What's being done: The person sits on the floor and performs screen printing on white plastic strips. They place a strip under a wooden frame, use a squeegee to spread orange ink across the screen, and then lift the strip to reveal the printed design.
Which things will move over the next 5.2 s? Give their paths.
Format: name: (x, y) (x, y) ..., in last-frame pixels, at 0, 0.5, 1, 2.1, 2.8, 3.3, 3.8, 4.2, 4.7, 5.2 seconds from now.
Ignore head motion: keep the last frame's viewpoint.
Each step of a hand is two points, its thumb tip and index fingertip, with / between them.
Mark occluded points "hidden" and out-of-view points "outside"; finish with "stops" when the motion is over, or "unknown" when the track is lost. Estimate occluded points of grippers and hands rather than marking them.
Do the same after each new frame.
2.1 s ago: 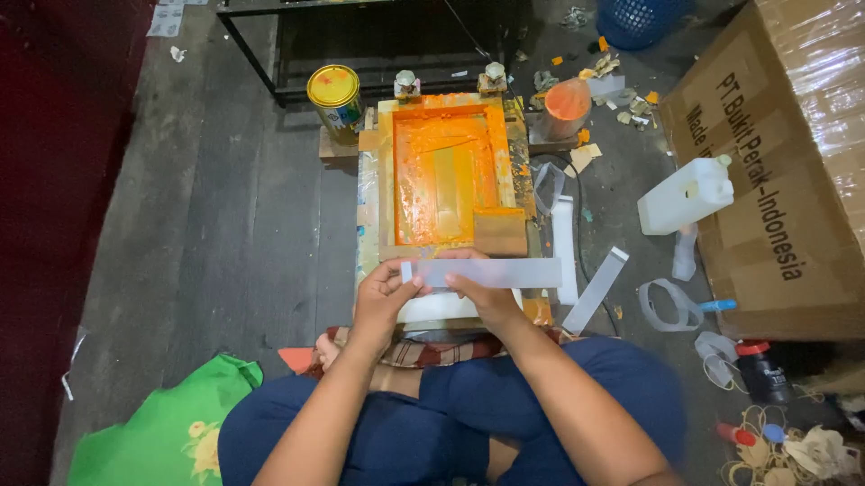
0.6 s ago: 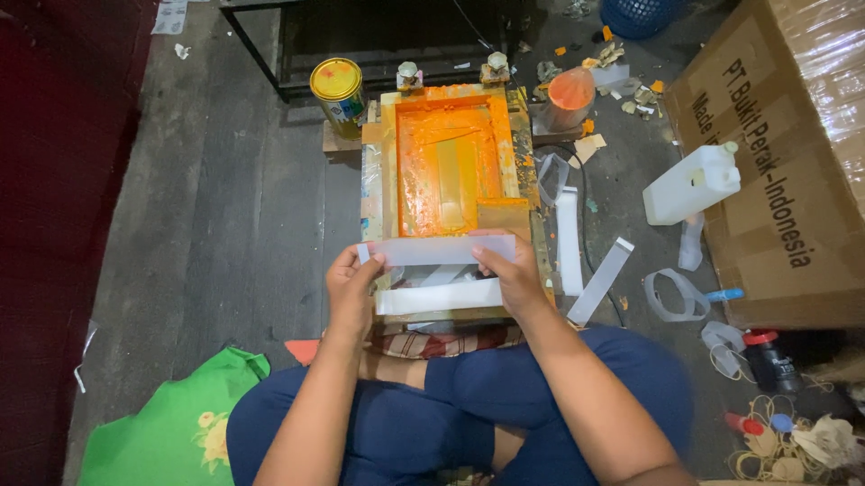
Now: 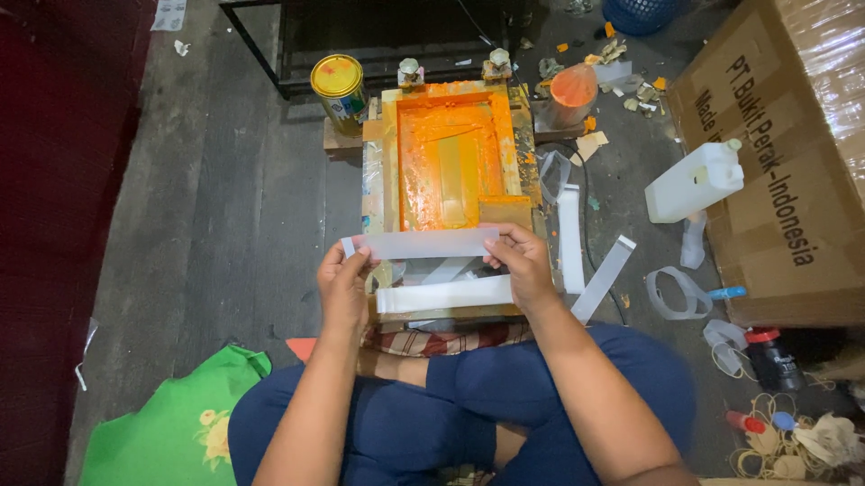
translucent white plastic strip: (426, 244) (418, 250) (400, 269) (439, 239) (445, 235) (452, 235) (457, 235) (480, 245) (512, 273) (472, 259)
left hand: (366, 250)/(362, 241) (385, 254)/(383, 233) (440, 283)/(438, 264) (374, 247)/(371, 239) (375, 248)/(374, 243) (374, 257)/(381, 241) (388, 253)/(382, 240) (408, 263)/(404, 248) (437, 278)/(433, 262) (408, 260)/(398, 248)
right hand: (487, 240)/(483, 230) (481, 245)/(478, 238) (443, 278)/(447, 268) (500, 237)/(502, 230) (517, 231)/(507, 221) (512, 228)/(518, 216) (520, 225)/(510, 206) (477, 250)/(469, 229) (447, 274)/(442, 257) (463, 259)/(459, 246)

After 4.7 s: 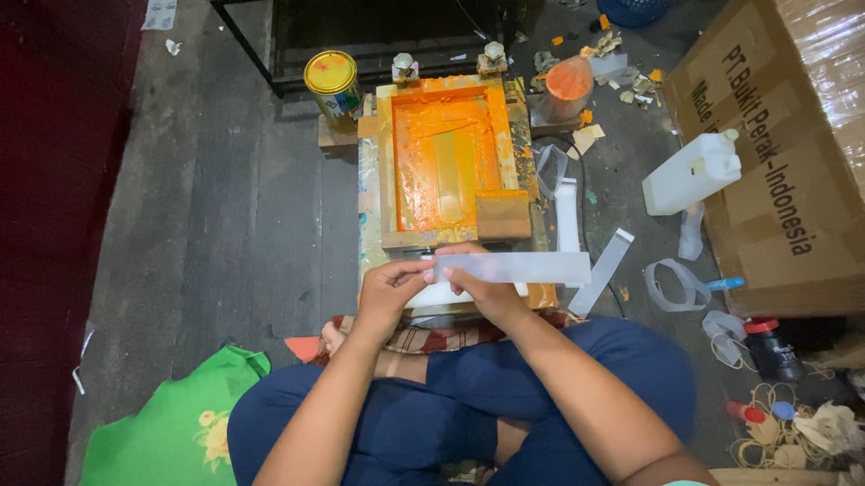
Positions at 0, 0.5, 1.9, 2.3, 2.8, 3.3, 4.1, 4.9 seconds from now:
translucent white plastic strip: (510, 267) (470, 255) (408, 257) (396, 271) (406, 255) (434, 244) (459, 244) (427, 289)
left hand: (435, 274)/(430, 258) (405, 256)/(395, 245) (405, 262)/(404, 238) (427, 269)/(429, 251) (388, 248)/(390, 238) (380, 246)/(377, 237) (409, 281)/(409, 266) (414, 316)/(424, 287)
right hand: (444, 270)/(439, 253) (460, 255)/(456, 241) (463, 253)/(459, 243) (444, 275)/(447, 269) (466, 255)/(467, 249) (491, 239)/(491, 241) (512, 208)/(511, 209) (490, 253)/(478, 208)

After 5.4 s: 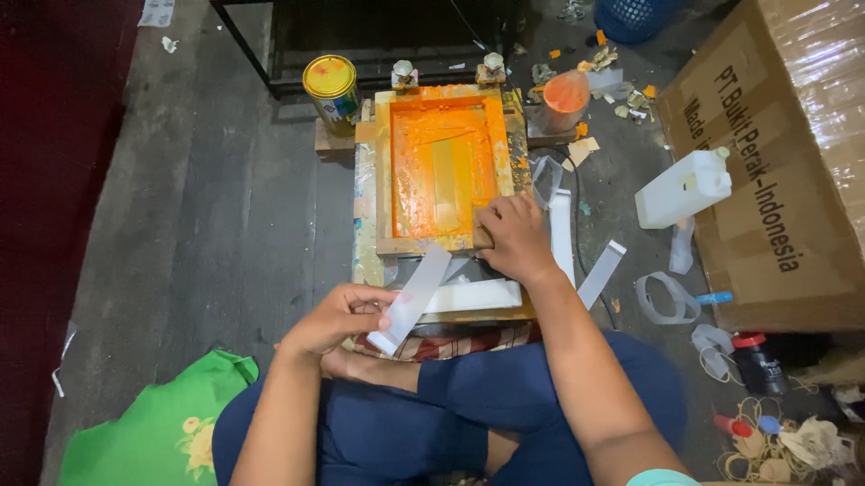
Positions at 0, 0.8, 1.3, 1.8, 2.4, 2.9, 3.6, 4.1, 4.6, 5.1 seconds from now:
translucent white plastic strip: (412, 298) (441, 237) (436, 229) (440, 222) (439, 223) (439, 225) hidden hidden hidden hidden
wooden screen frame with orange ink: (445, 169) (440, 136) (437, 138) (439, 139) (439, 140) (439, 143) (441, 165) stops
wooden squeegee: (499, 223) (506, 159) (505, 162) (506, 164) (505, 164) (504, 169) (497, 222) (499, 230) (497, 237) (501, 242)
left hand: (394, 327)/(405, 298) (435, 262)/(426, 238) (450, 282)/(437, 265) (464, 283)/(443, 257) (461, 284)/(443, 260) (463, 283)/(445, 259) (432, 266)/(424, 251) (410, 282)/(390, 254) (423, 299)/(413, 257) (432, 244)/(401, 217)
right hand: (485, 250)/(481, 225) (477, 198)/(491, 166) (478, 203)/(490, 174) (479, 205)/(491, 176) (479, 207)/(490, 179) (478, 209)/(490, 182) (477, 245)/(477, 203) (480, 249)/(476, 204) (489, 250)/(473, 222) (498, 257)/(479, 232)

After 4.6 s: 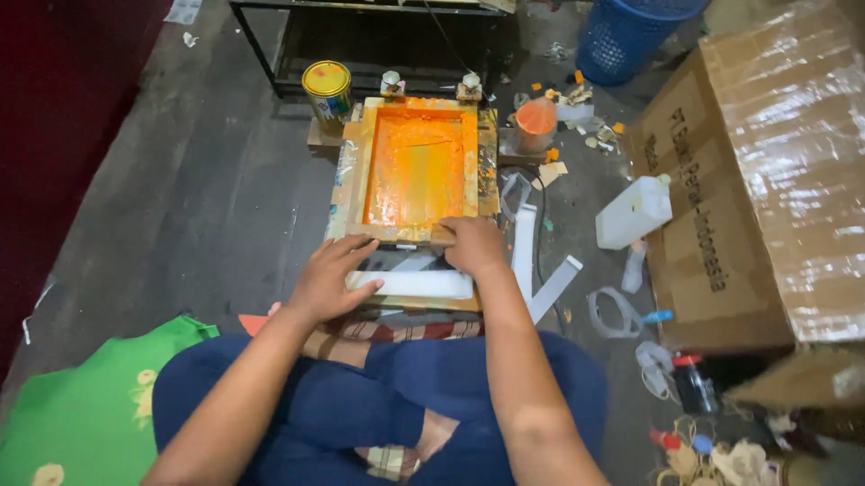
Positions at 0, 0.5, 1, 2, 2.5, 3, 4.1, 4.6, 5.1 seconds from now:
wooden squeegee: (457, 234) (458, 241) (456, 236) (431, 186) (424, 215) (425, 198) (425, 213) (429, 181) (421, 204)
left hand: (381, 283)/(378, 243) (397, 232)/(374, 209) (368, 258)/(359, 236) (378, 210)/(366, 192) (372, 234)/(361, 210) (375, 223)/(363, 200) (374, 239)/(363, 217) (379, 223)/(369, 200) (375, 231)/(367, 208)
right hand: (453, 250)/(442, 223) (459, 256)/(446, 231) (455, 250)/(447, 226) (440, 195)/(427, 178) (428, 224)/(419, 207) (435, 204)/(424, 196) (438, 217)/(425, 211) (440, 193)/(429, 175) (432, 210)/(419, 196)

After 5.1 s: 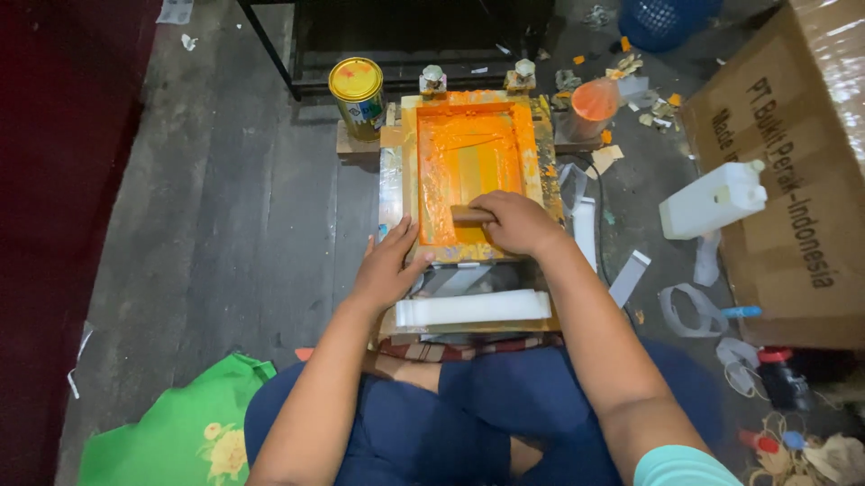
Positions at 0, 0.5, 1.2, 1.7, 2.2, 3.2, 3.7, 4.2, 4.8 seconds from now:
wooden squeegee: (477, 215) (478, 234) (477, 200) (478, 235) (483, 204) (478, 236) (475, 214) (476, 204) (480, 238)
left hand: (435, 254)/(418, 225) (433, 263)/(416, 237) (433, 243)/(420, 220) (434, 268)/(417, 241) (434, 257)/(417, 226) (433, 269)/(416, 238) (436, 258)/(418, 228) (437, 254)/(421, 223) (435, 275)/(418, 243)
right hand: (492, 221)/(473, 205) (489, 238)/(473, 231) (488, 213)/(472, 191) (487, 243)/(472, 234) (497, 211)/(482, 196) (490, 242)/(470, 231) (491, 217)/(473, 208) (488, 213)/(472, 197) (494, 242)/(477, 239)

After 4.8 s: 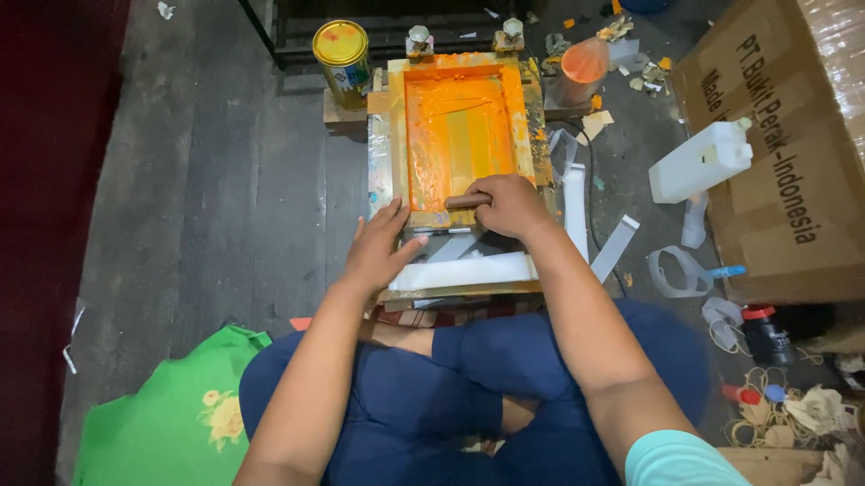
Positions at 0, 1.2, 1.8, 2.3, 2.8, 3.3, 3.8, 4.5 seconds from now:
wooden squeegee: (472, 201) (471, 201) (468, 178) (470, 172) (468, 204) (469, 166) (468, 184) (471, 167)
left hand: (427, 238)/(409, 207) (429, 238)/(409, 209) (431, 224)/(410, 193) (429, 226)/(411, 194) (432, 244)/(409, 211) (426, 220)/(409, 191) (429, 230)/(410, 201) (429, 222)/(409, 195)
right hand: (485, 205)/(469, 202) (484, 208)/(466, 194) (488, 181)/(467, 171) (478, 185)/(463, 164) (480, 211)/(464, 203) (477, 175)/(467, 151) (476, 196)/(461, 175) (483, 177)/(468, 158)

